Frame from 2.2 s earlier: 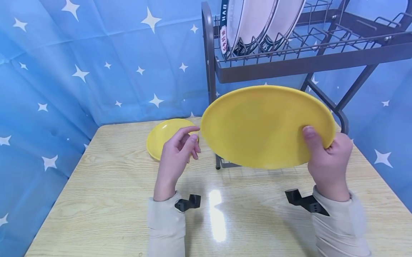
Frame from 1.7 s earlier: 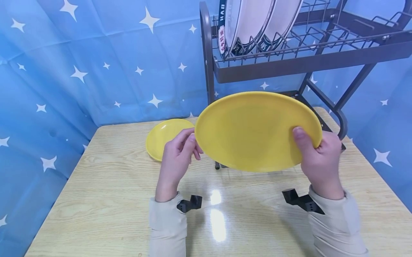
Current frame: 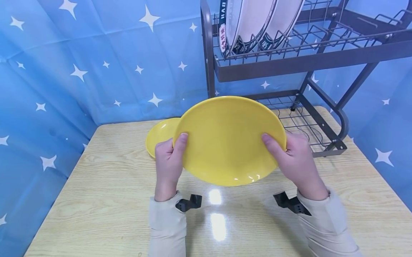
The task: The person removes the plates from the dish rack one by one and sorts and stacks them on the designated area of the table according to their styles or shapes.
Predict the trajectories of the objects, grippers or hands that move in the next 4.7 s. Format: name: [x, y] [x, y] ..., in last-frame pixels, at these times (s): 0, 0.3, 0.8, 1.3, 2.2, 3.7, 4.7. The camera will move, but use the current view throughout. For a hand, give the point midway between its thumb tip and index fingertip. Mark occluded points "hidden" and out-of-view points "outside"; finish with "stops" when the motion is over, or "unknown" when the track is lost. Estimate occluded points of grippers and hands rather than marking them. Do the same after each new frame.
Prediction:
yellow plate: [230, 141] [227, 141] [218, 137] [210, 132] [166, 112] [152, 107] [162, 122]
left hand: [191, 145] [187, 146] [177, 146] [172, 143] [143, 133] [148, 135] [164, 140]
right hand: [268, 140] [265, 141] [265, 139] [268, 138] [295, 115] [315, 24] outside

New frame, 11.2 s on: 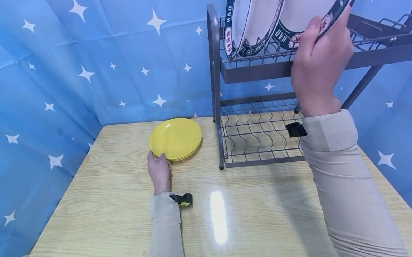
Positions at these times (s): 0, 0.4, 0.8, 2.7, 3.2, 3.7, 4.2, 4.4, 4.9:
white plate with green lettered rim: [310, 5] [317, 3] [323, 3] [366, 22] [353, 47] [341, 57] [330, 65] [326, 69] [292, 86]
left hand: [161, 152] [161, 152] [161, 152] [161, 152] [160, 152] [160, 152] [159, 150] [163, 144] [175, 136]
right hand: [333, 8] [336, 7] [334, 12] [362, 54] [355, 88] unknown

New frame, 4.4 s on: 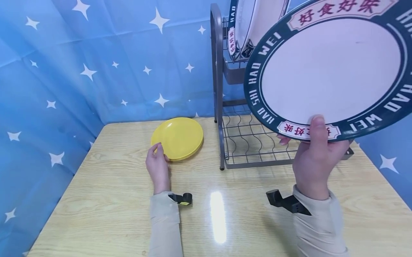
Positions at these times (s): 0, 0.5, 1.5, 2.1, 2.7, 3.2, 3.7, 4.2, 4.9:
white plate with green lettered rim: [331, 70] [296, 87] [256, 118] [241, 128] [225, 138] [221, 138] [218, 138] stops
left hand: [164, 144] [176, 136] [189, 131] [202, 136] [204, 138] [200, 135] [196, 133] [194, 133] [193, 132]
right hand: [331, 110] [320, 111] [293, 118] [273, 125] [259, 139] [252, 132] stops

